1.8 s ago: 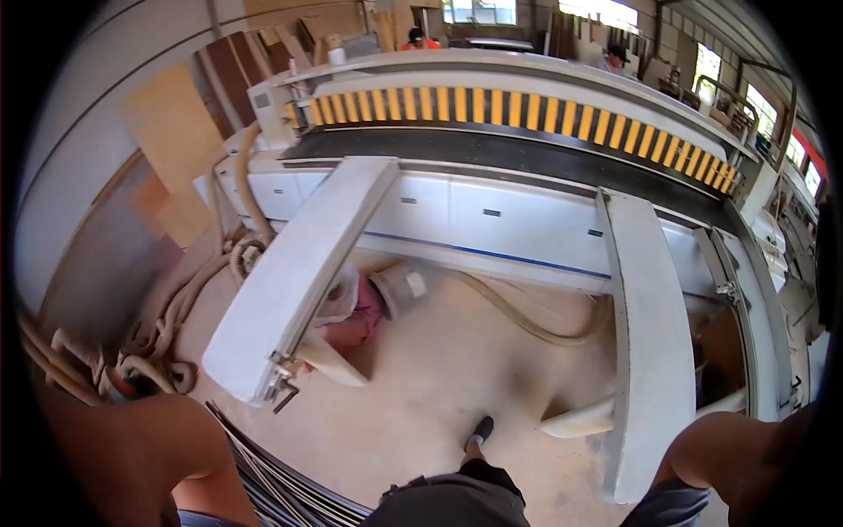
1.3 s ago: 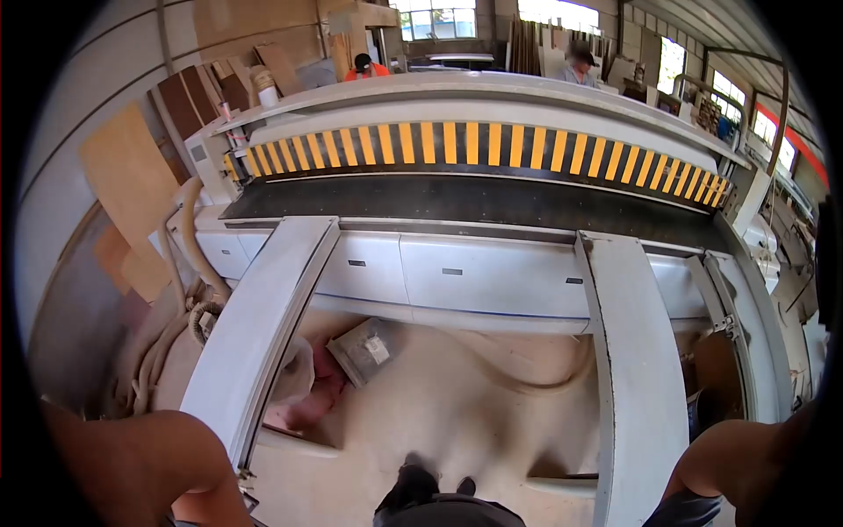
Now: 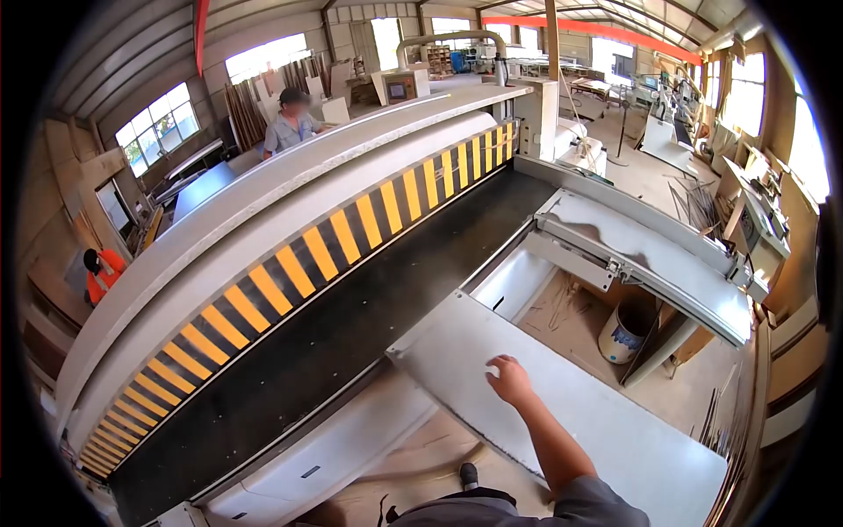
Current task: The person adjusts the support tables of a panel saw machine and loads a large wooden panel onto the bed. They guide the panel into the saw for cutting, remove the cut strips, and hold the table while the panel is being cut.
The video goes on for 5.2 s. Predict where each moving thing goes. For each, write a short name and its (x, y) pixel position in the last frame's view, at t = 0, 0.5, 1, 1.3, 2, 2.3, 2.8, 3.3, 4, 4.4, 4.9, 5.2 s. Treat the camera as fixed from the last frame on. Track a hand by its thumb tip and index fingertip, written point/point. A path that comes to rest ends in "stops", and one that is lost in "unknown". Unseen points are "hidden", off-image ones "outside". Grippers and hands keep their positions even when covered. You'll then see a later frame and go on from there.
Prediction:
left hand: (338, 512)/(341, 512) (353, 487)/(355, 486) (323, 488)/(329, 489) (296, 461)/(287, 449) (294, 436)/(274, 425) (279, 427)/(270, 425) (274, 422)/(269, 424) stops
right hand: (488, 376)/(489, 365) (464, 395)/(472, 350) (452, 400)/(471, 352) (447, 401)/(469, 352) (443, 396)/(470, 348) (438, 389)/(466, 341) unknown

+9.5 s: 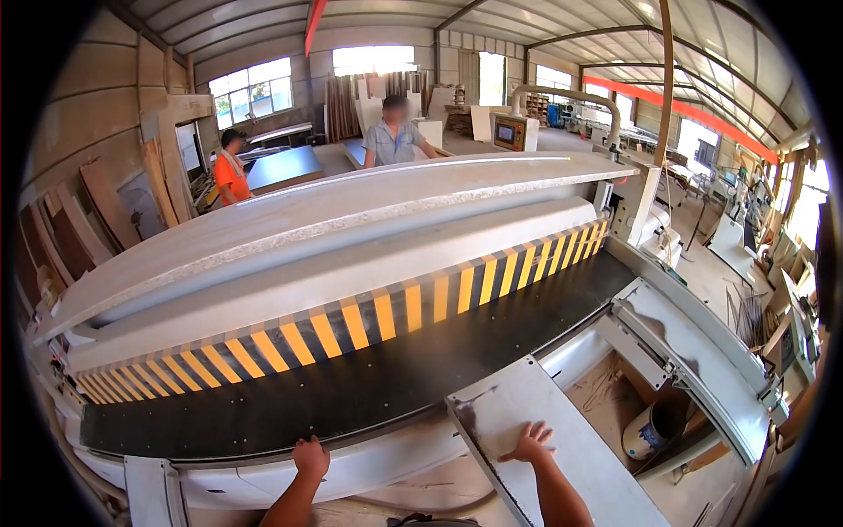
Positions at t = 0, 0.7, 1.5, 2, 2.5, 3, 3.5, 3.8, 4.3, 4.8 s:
long thin wooden offcut strip: hidden hidden hidden hidden hidden hidden (383, 350) (381, 366) (386, 424) (408, 469)
left hand: (322, 450)/(313, 443) (322, 450)/(314, 441) (324, 449)/(316, 439) (324, 450)/(315, 439) (355, 413)/(348, 398) (390, 349)/(376, 339) (406, 436)/(399, 412) (386, 381)/(373, 363) (389, 444)/(397, 447) (345, 491)/(356, 490)

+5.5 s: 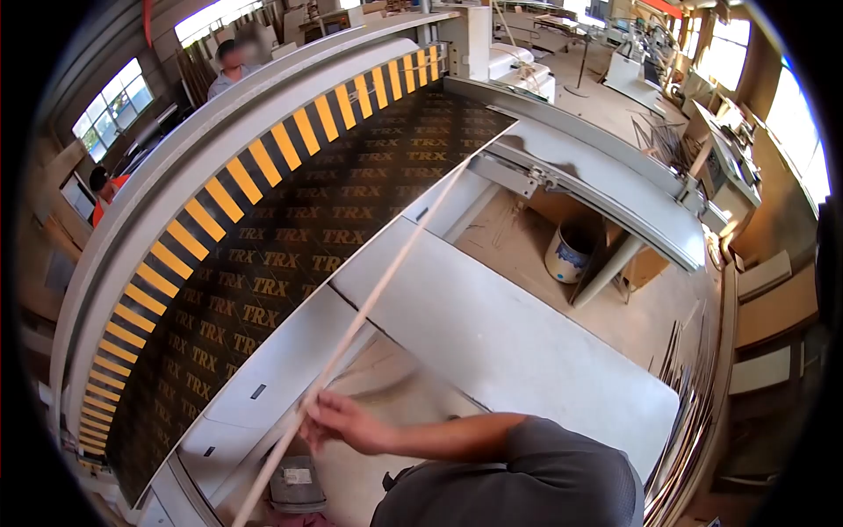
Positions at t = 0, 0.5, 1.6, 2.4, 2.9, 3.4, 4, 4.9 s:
large black panel with gold TRX print: (277, 257) (277, 257) (282, 244) (257, 229) (254, 233) (251, 236) (189, 275) (149, 303)
left hand: (239, 486)/(238, 479) (236, 513)/(228, 505) (233, 433)/(218, 424) (214, 426)/(212, 426) unknown

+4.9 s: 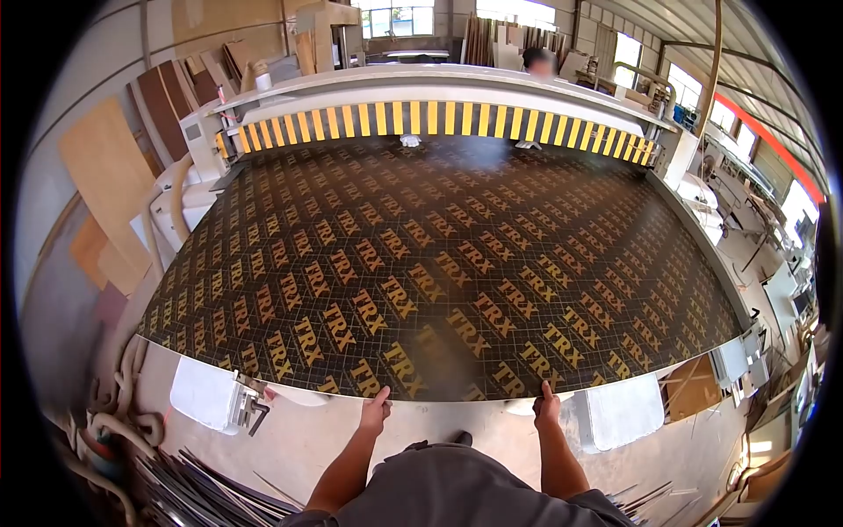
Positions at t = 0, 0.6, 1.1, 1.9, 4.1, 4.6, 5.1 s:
large black panel with gold TRX print: (441, 240) (450, 238) (542, 257) (551, 265) hidden (549, 239) (476, 224)

